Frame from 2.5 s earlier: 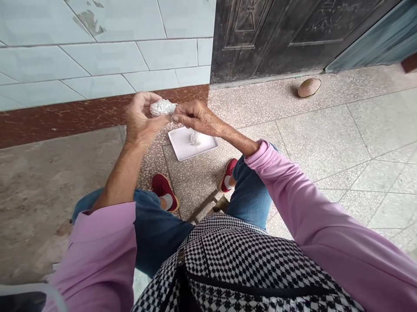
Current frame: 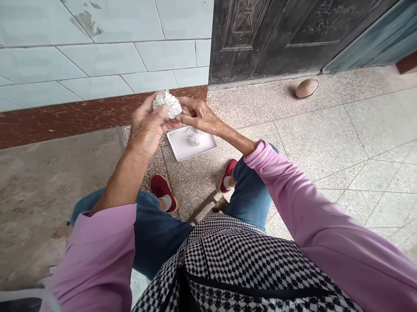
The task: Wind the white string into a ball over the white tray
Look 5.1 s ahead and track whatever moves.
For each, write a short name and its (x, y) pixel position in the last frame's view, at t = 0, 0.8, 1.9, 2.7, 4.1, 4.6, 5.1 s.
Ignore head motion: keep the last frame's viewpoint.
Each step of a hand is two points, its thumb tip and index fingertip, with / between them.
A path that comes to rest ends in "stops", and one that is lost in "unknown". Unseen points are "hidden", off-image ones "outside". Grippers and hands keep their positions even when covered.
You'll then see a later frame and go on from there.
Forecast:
large white string ball: (167, 105) (158, 103) (179, 120) (168, 106) (161, 102) (184, 123) (176, 111)
left hand: (178, 107)/(169, 98) (170, 108)/(158, 104) (185, 129)/(181, 119) (175, 114)/(165, 102) (172, 107)/(156, 95) (188, 127)/(184, 119) (179, 115)/(176, 103)
right hand: (165, 114)/(167, 110) (164, 110)/(178, 122) (172, 97)/(190, 115) (162, 108)/(182, 120) (170, 125)/(181, 131) (165, 108)/(191, 110) (162, 89)/(188, 104)

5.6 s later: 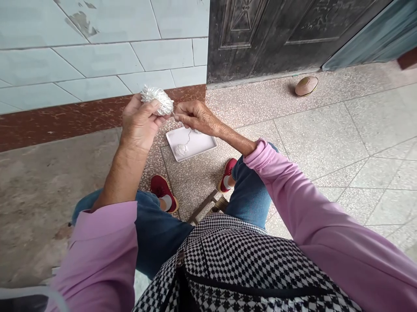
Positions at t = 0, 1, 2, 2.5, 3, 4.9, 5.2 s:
large white string ball: (157, 101) (168, 105) (171, 109) (161, 104) (185, 122) (146, 90) (156, 91)
left hand: (163, 103)/(152, 97) (172, 116)/(157, 104) (175, 118)/(165, 102) (169, 110)/(149, 97) (187, 130)/(184, 113) (150, 95)/(135, 91) (158, 95)/(146, 92)
right hand: (163, 118)/(183, 124) (163, 98)/(178, 113) (159, 90)/(182, 105) (165, 127)/(178, 130) (170, 97)/(193, 107) (182, 108)/(172, 97) (156, 116)/(165, 118)

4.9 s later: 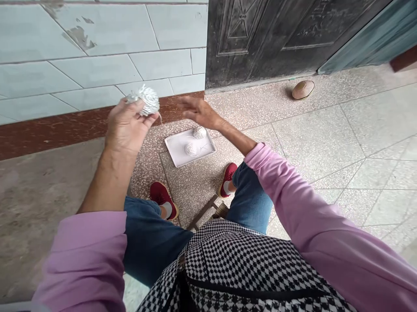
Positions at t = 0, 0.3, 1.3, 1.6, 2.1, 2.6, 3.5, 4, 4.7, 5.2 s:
large white string ball: (145, 100) (155, 100) (168, 108) (160, 108) (181, 124) (167, 108) (176, 118) (164, 118) (164, 109) (165, 112)
left hand: (150, 105)/(134, 101) (157, 105)/(145, 101) (170, 112)/(159, 105) (172, 112)/(148, 103) (180, 131)/(177, 116) (172, 114)/(157, 103) (174, 127)/(166, 109) (174, 128)/(162, 112) (163, 118)/(153, 107) (172, 120)/(165, 107)
right hand: (181, 115)/(171, 104) (155, 125)/(164, 126) (163, 112)/(179, 118) (162, 125)/(174, 131) (162, 105)/(188, 112) (169, 112)/(181, 118) (172, 105)/(184, 113) (165, 118)/(176, 126) (164, 109)/(168, 114) (151, 118)/(168, 123)

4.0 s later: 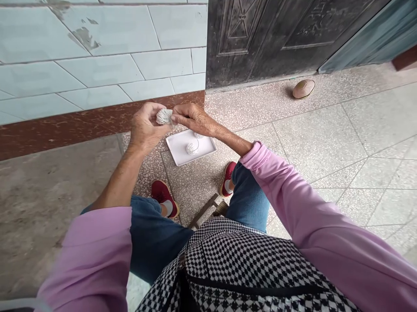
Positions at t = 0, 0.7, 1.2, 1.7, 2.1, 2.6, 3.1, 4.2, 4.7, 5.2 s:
large white string ball: (165, 116) (165, 108) (166, 110) (158, 113) (181, 128) (175, 114) (154, 102) (65, 91) (116, 99) (156, 105)
left hand: (175, 127)/(164, 111) (164, 116)/(154, 105) (172, 117)/(166, 105) (171, 112)/(154, 109) (189, 129)/(183, 126) (180, 120)/(171, 111) (152, 98)/(152, 99) (12, 64)/(61, 86) unknown
right hand: (166, 116)/(177, 125) (165, 107)/(169, 113) (152, 116)/(169, 121) (169, 124)/(177, 133) (171, 105)/(190, 116) (171, 100)/(185, 113) (166, 108)/(174, 121) (217, 94)/(224, 103) (246, 100)/(248, 107) (158, 124)/(169, 126)

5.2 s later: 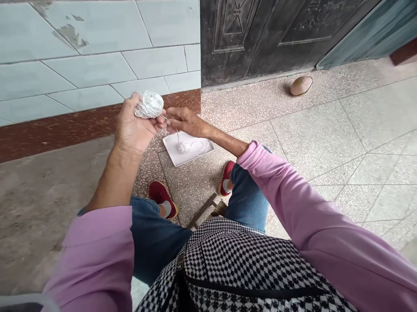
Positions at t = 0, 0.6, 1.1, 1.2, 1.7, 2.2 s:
large white string ball: (150, 105) (173, 123) (162, 111) (164, 112) (166, 120) (159, 106)
left hand: (135, 87)/(150, 100) (175, 125)/(172, 121) (168, 121)/(152, 105) (168, 122)/(152, 105) (176, 129)/(165, 112) (161, 115)/(150, 99)
right hand: (153, 125)/(165, 126) (160, 106)/(180, 113) (169, 115)/(177, 119) (169, 112)/(177, 117) (156, 107)/(176, 116) (166, 109)/(161, 111)

